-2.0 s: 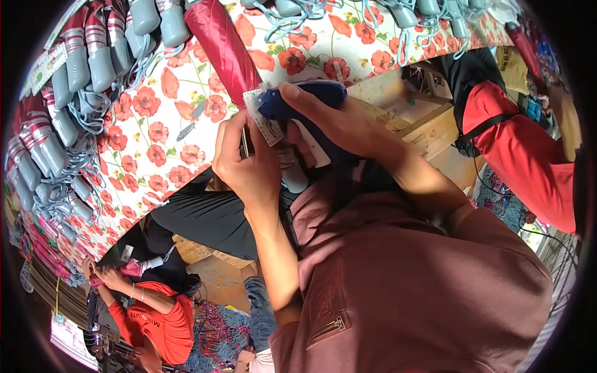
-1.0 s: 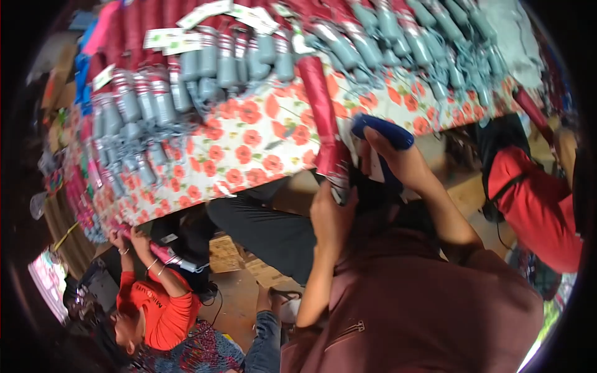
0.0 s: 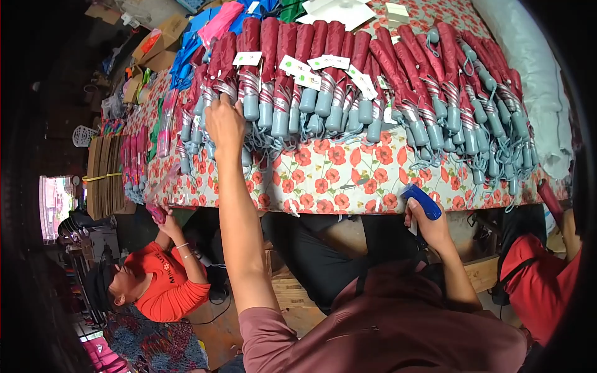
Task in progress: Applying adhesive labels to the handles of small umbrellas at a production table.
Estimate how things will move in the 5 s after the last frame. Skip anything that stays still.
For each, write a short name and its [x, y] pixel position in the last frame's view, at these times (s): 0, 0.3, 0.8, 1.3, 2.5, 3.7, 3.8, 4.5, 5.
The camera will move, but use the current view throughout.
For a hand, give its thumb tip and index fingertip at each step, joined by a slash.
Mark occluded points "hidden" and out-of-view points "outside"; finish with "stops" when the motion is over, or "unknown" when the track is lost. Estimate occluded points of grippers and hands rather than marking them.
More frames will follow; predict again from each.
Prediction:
blue tagging gun: [421, 202] [413, 201] [416, 212] [412, 238] [449, 214] [426, 209] [425, 211] [414, 215] [403, 213]
maroon folded umbrella with gray handle: hidden hidden hidden hidden [401, 96] [383, 193] stops
stack of white and green paper tags: hidden [229, 153] [322, 219] [343, 245] [394, 137] [359, 239] [358, 232] [363, 220] [359, 227]
white and green paper tag: hidden hidden [331, 205] [365, 228] [428, 205] [403, 213] [401, 216] [391, 219] [382, 219]
left hand: [237, 104]/[230, 103] [239, 147]/[218, 136] [338, 211]/[338, 205] [357, 234]/[354, 226] [408, 132]/[396, 133] [380, 233]/[367, 230] [376, 221]/[367, 222] [379, 213]/[376, 213] [370, 221]/[373, 214]
right hand: [412, 203]/[409, 213] [403, 203]/[399, 209] [402, 220]/[395, 215] [398, 250]/[387, 236] [435, 215]/[434, 205] [414, 210]/[410, 205] [412, 215]/[407, 213] [403, 218]/[397, 220] [399, 206]/[391, 226]

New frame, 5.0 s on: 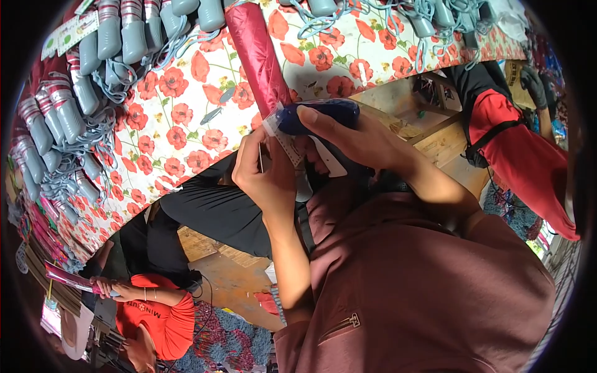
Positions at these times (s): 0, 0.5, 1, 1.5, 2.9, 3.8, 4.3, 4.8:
blue tagging gun: [319, 116] [372, 89] [367, 88] [361, 85] [322, 197] [344, 134] [419, 87] [416, 79]
maroon folded umbrella with gray handle: [269, 90] [271, 93] [270, 90] [213, 74] hidden hidden hidden hidden
stack of white and green paper tags: [261, 159] [254, 159] [267, 174] hidden [215, 242] [231, 198] outside outside
white and green paper tag: [285, 142] [294, 134] [296, 121] [251, 103] hidden hidden hidden hidden
white and green paper tag: hidden hidden hidden hidden [214, 214] [284, 151] [377, 83] [378, 75]
left hand: [273, 140]/[272, 129] [266, 132]/[263, 127] [285, 151]/[267, 148] [261, 164]/[239, 154] [216, 227]/[210, 212] [237, 176]/[241, 158] outside outside
right hand: [304, 112]/[307, 140] [342, 79]/[331, 121] [349, 83]/[330, 100] [343, 86]/[321, 89] [299, 219]/[284, 212] [312, 162]/[301, 142] [397, 97]/[388, 81] [397, 85]/[387, 71]

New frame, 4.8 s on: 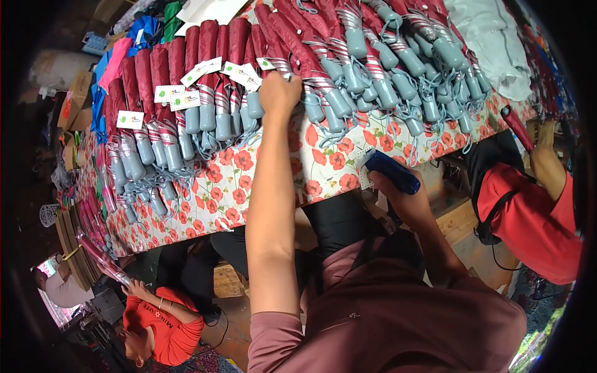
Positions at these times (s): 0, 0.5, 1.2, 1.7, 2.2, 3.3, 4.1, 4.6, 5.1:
blue tagging gun: [392, 173] [374, 173] [353, 176] [349, 194] [340, 196] [348, 181] stops
maroon folded umbrella with gray handle: [274, 48] [261, 106] [306, 178] [302, 183] [301, 182] [301, 187] [277, 178] [108, 135] [115, 123]
stack of white and green paper tags: [286, 76] hidden hidden [288, 217] [288, 216] [287, 218] hidden hidden hidden
white and green paper tag: [365, 173] [345, 175] [331, 194] [322, 206] [312, 209] [314, 200] [295, 188] [191, 147] [117, 119]
left hand: [292, 80]/[282, 84] [292, 163]/[271, 153] [328, 232]/[316, 237] [301, 205]/[293, 203] [302, 205]/[299, 201] [300, 206]/[298, 203] [301, 228]/[292, 221] [147, 168]/[132, 166] [134, 135]/[133, 136]
right hand: [376, 179]/[373, 170] [357, 183]/[355, 177] [343, 184]/[340, 179] [338, 202]/[334, 193] [327, 204]/[327, 207] [334, 176]/[332, 198] [336, 183]/[325, 182] [335, 187]/[332, 198] [336, 187]/[333, 196]

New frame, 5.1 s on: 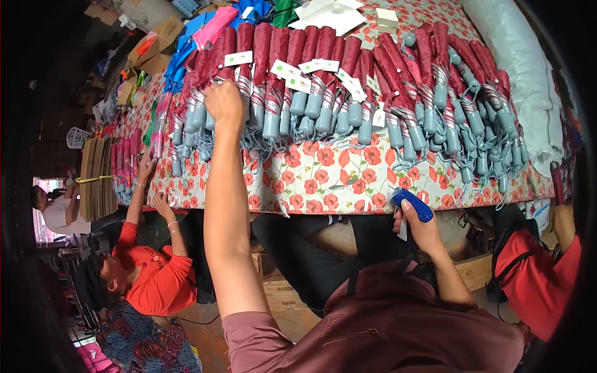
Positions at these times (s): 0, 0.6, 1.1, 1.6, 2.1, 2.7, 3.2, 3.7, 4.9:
blue tagging gun: [412, 205] [406, 202] [401, 204] [390, 231] [391, 228] [386, 223] [413, 203] [440, 201] [418, 202]
maroon folded umbrella with gray handle: [220, 70] [210, 79] [214, 86] hidden hidden hidden hidden hidden hidden
maroon folded umbrella with gray handle: hidden hidden hidden hidden hidden hidden [395, 112] [390, 102] [376, 193]
stack of white and green paper tags: hidden [211, 91] [290, 189] [326, 235] [325, 243] [338, 241] [356, 195] hidden hidden
white and green paper tag: hidden hidden hidden [337, 217] [344, 223] [355, 218] [389, 203] [419, 197] [394, 199]
left hand: [229, 92]/[226, 92] [220, 100]/[215, 99] [291, 184]/[280, 166] [337, 225]/[335, 219] [339, 230]/[335, 223] [351, 231]/[350, 223] [372, 191]/[374, 188] [395, 135]/[384, 132] [360, 240]/[370, 237]
right hand: [404, 203]/[396, 212] [398, 201]/[392, 210] [390, 209]/[385, 209] [373, 243]/[367, 229] [373, 241]/[369, 225] [369, 240]/[365, 221] [396, 215]/[395, 202] [426, 205]/[426, 204] [403, 210]/[403, 202]

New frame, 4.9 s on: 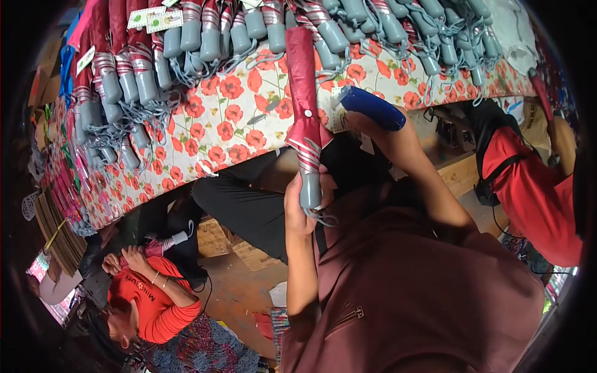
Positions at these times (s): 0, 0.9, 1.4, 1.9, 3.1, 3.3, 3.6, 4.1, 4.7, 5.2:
blue tagging gun: [373, 109] [369, 119] [360, 125] [354, 126] [376, 111] [371, 115] [371, 117] [353, 115] [363, 169] [357, 169]
maroon folded umbrella with gray handle: [305, 114] [320, 106] [321, 104] [321, 106] [278, 94] [186, 83] [88, 80] stops
white and green paper tag: [339, 112] [340, 135] [333, 146] [329, 145] [301, 106] [215, 88] [92, 63] [83, 73] stops
white and green paper tag: hidden hidden hidden hidden hidden hidden [84, 152] [217, 156] [259, 168] [296, 174]
left hand: [308, 177]/[321, 168] [317, 131]/[318, 133] [320, 137]/[319, 131] [317, 143]/[317, 133] [305, 165]/[290, 154] [222, 152]/[208, 146] [97, 134]/[74, 139] [216, 153]/[215, 143] [258, 187]/[245, 174] [299, 190]/[288, 174]
right hand: [355, 124]/[351, 113] [356, 133]/[348, 128] [347, 135]/[344, 130] [342, 124]/[344, 144] [362, 109]/[353, 117] [358, 114]/[352, 125] [355, 119]/[353, 134] [337, 126]/[335, 132] [344, 195]/[326, 184] [332, 192]/[316, 169]

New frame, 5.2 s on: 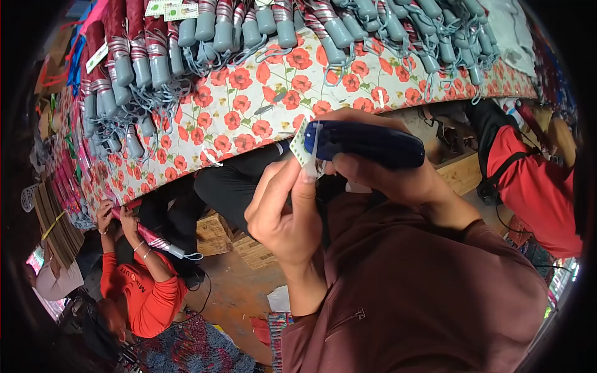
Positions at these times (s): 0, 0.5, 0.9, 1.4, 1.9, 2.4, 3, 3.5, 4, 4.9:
blue tagging gun: [364, 144] [394, 104] [424, 100] [398, 99] [364, 116] [341, 125] [330, 128] [355, 109] [359, 111] [356, 118]
maroon folded umbrella with gray handle: hidden outside outside [294, 73] [291, 115] [291, 111] [290, 108] [288, 112] [287, 111] [67, 90]
white and green paper tag: [304, 149] [353, 98] [393, 94] [368, 93] [337, 125] [316, 139] [306, 140] [310, 138] [310, 131] [71, 63]
left hand: [306, 166]/[296, 150] [323, 99]/[325, 93] [340, 16]/[306, 12] [316, 145]/[295, 134] [299, 152]/[285, 154] [296, 141]/[295, 142] [299, 147]/[298, 141] [295, 146]/[291, 141] [322, 159]/[297, 149] [129, 141]/[108, 142]
right hand: [340, 165]/[323, 144] [369, 118]/[363, 107] [404, 104]/[398, 99] [380, 107]/[374, 101] [350, 128]/[345, 120] [331, 140]/[326, 136] [315, 131]/[322, 149] [341, 99]/[335, 125] [347, 106]/[333, 120] [347, 115]/[340, 134]

